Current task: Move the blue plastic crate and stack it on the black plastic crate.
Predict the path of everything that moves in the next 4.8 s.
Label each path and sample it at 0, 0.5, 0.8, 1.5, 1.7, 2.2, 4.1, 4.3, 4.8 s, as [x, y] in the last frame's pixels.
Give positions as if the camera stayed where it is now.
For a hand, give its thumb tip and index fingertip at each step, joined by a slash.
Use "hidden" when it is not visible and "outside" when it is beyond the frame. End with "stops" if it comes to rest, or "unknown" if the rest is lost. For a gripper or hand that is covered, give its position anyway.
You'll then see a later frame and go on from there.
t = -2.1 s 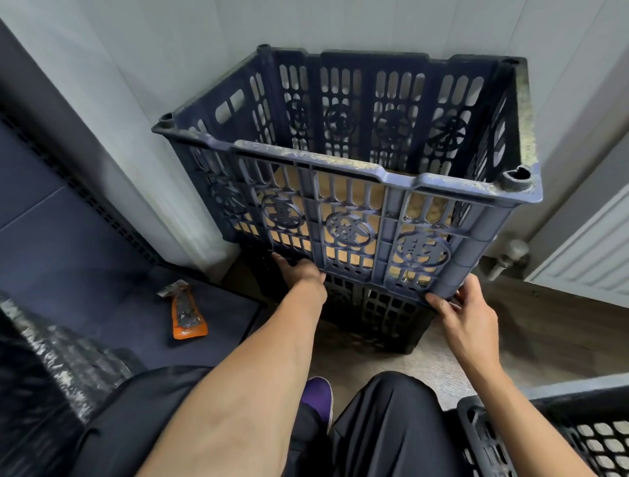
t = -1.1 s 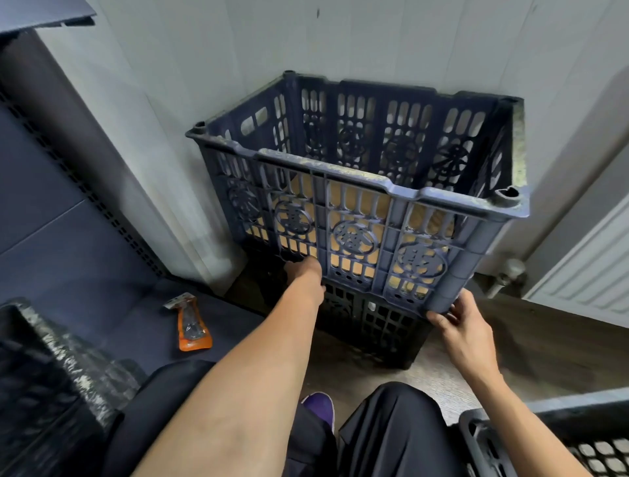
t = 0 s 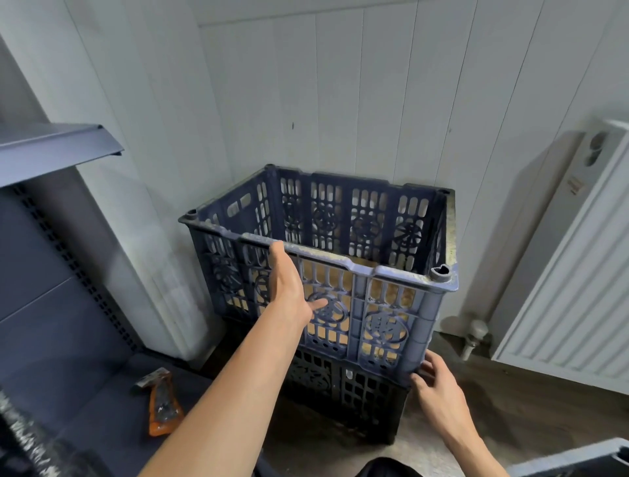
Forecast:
blue plastic crate with cardboard liner: [322, 266] [319, 260] [316, 251] [326, 215] [344, 227] [440, 277] [571, 387] [549, 363] [550, 343]
black plastic crate: [329, 388] [329, 388] [329, 388] [329, 388] [329, 388] [329, 388] [326, 272] [328, 278] [347, 262]
left hand: [283, 238]/[284, 258] [327, 240]/[310, 255] [320, 253]/[312, 263] [320, 278]/[311, 268] [333, 277]/[325, 276] [435, 342]/[432, 339] [366, 355]/[364, 370] [374, 368]/[376, 378] [394, 362]/[398, 372]
right hand: [412, 375]/[414, 349] [425, 369]/[413, 351] [425, 366]/[411, 361] [440, 279]/[442, 280] [485, 324]/[468, 307] outside outside outside outside

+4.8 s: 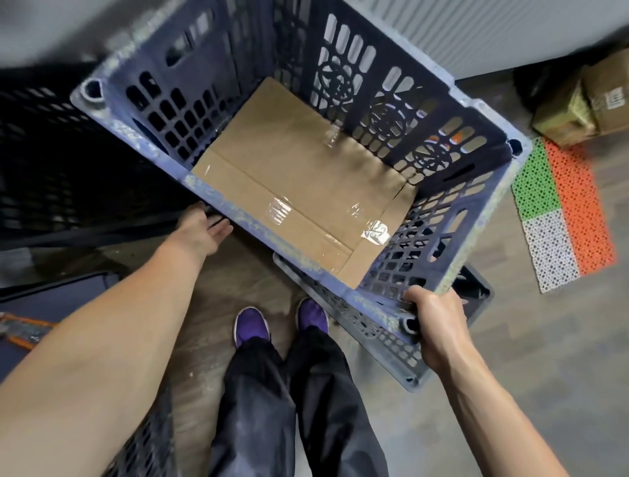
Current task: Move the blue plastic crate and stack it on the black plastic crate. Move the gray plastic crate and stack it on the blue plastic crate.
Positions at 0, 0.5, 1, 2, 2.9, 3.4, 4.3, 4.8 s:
blue plastic crate with cardboard liner: [310, 162] [305, 157] [328, 157] [242, 344] [256, 349] [253, 333] stops
black plastic crate: [74, 167] [30, 137] [30, 137] [30, 137] [30, 137] [30, 137] [101, 214] [125, 210]
left hand: [210, 202]/[219, 202] [228, 215]/[238, 217] [264, 190]/[227, 190] outside/[15, 425] [170, 421]/[159, 386] [166, 375]/[168, 366] [145, 206]/[146, 214] [178, 212]/[171, 205]
right hand: [407, 304]/[429, 296] [413, 272]/[466, 253] [301, 275]/[307, 249] [355, 321]/[360, 242] [314, 350]/[314, 337] [283, 328]/[281, 297] [217, 211]/[217, 207] [222, 202]/[215, 205]

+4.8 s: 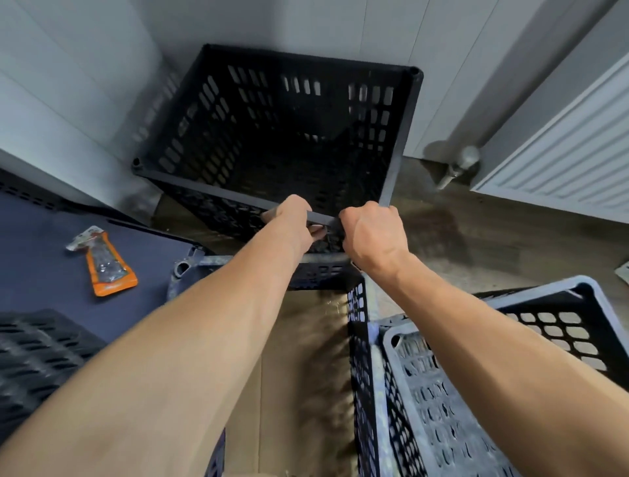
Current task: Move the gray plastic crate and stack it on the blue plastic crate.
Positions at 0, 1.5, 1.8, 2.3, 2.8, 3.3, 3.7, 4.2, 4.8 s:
left hand: [308, 214]/[305, 206] [376, 284]/[296, 232] [430, 318]/[349, 248] [524, 394]/[447, 304] [518, 476]/[449, 335] unknown
right hand: [362, 229]/[351, 229] outside outside unknown

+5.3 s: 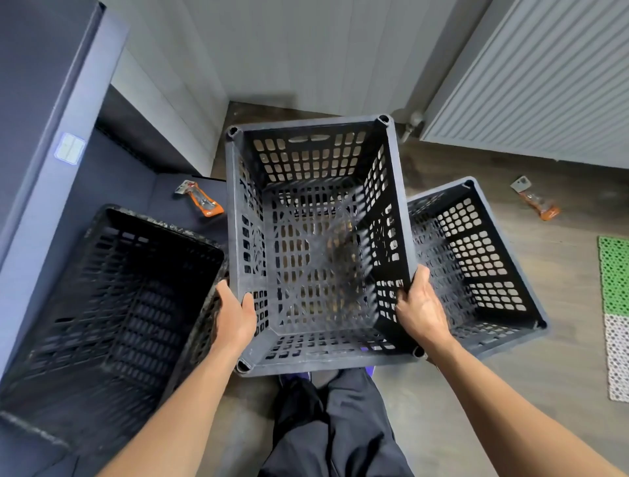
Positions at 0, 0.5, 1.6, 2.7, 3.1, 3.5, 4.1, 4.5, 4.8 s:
black plastic crate: [316, 251] [318, 251] [299, 141] [310, 95] [309, 105] [305, 82] [303, 92] stops
left hand: [247, 294]/[226, 279] [247, 323]/[228, 312] [235, 213]/[229, 199] [257, 161]/[250, 175] [248, 139]/[243, 140] [244, 115]/[242, 106] [244, 125]/[239, 118] [244, 118]/[240, 109] [246, 120]/[244, 116]
right hand: [403, 293]/[409, 281] [416, 335]/[423, 324] [382, 206]/[390, 202] [393, 154]/[392, 136] [383, 131]/[383, 116] [382, 109]/[384, 107] [383, 118]/[383, 115] [380, 112]/[385, 111] [384, 121]/[388, 116]

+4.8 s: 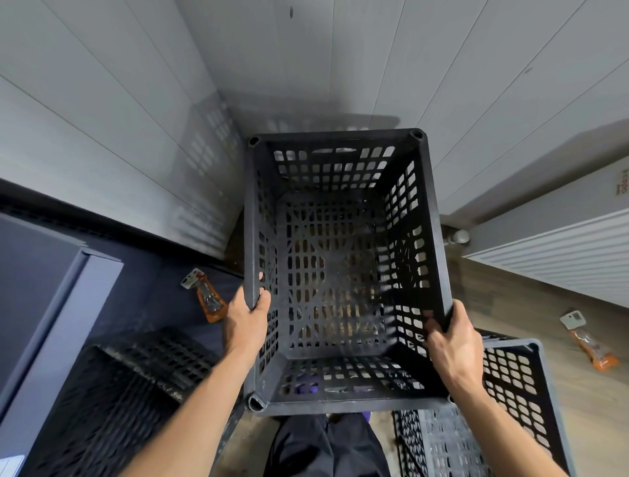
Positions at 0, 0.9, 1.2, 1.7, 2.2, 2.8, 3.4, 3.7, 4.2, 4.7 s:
black plastic crate: [342, 273] [339, 265] [340, 271] [339, 268] [339, 271] [337, 276] [349, 289] [340, 273] [343, 260] [352, 265]
left hand: [264, 289]/[263, 279] [263, 284]/[264, 270] [266, 290]/[265, 276] [260, 286]/[260, 278] [260, 287]/[239, 280] [263, 328]/[255, 329] [308, 441]/[288, 407] [294, 381]/[269, 362] [291, 361]/[272, 341] [290, 367]/[275, 350]
right hand: [434, 322]/[440, 324] [432, 311]/[436, 310] [431, 317]/[439, 320] [429, 324]/[435, 321] [426, 313]/[437, 317] [425, 338]/[428, 333] [412, 439]/[419, 406] [393, 386]/[410, 359] [387, 359]/[397, 351] [394, 365]/[402, 355]

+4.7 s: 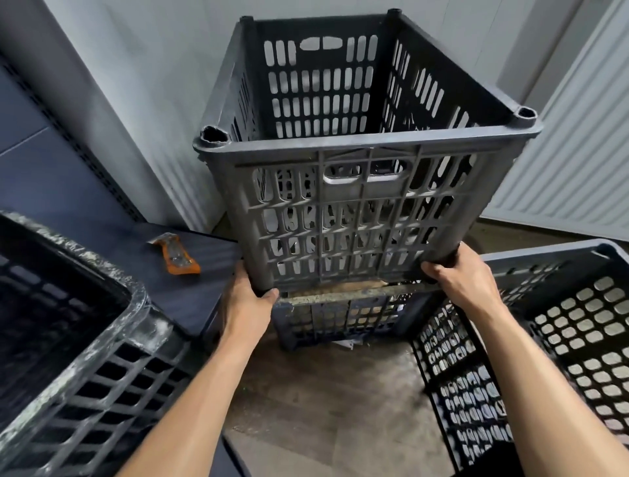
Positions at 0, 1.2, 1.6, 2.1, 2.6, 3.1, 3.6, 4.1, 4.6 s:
black plastic crate: [349, 157] [354, 161] [353, 159] [351, 158] [355, 143] [351, 160] [348, 162] [352, 163] [358, 162]
left hand: [276, 289]/[254, 263] [278, 295]/[256, 263] [284, 252]/[256, 240] [288, 252]/[272, 238] [286, 242]/[269, 226] [287, 262]/[275, 253] [286, 266]/[247, 258] [294, 285]/[276, 274] [300, 297]/[280, 281]
right hand: [424, 266]/[432, 254] [426, 268]/[438, 254] [446, 256]/[444, 222] [427, 247]/[441, 222] [432, 239]/[446, 216] [432, 253]/[447, 227] [433, 252]/[446, 230] [435, 252]/[454, 263] [422, 274]/[464, 242]

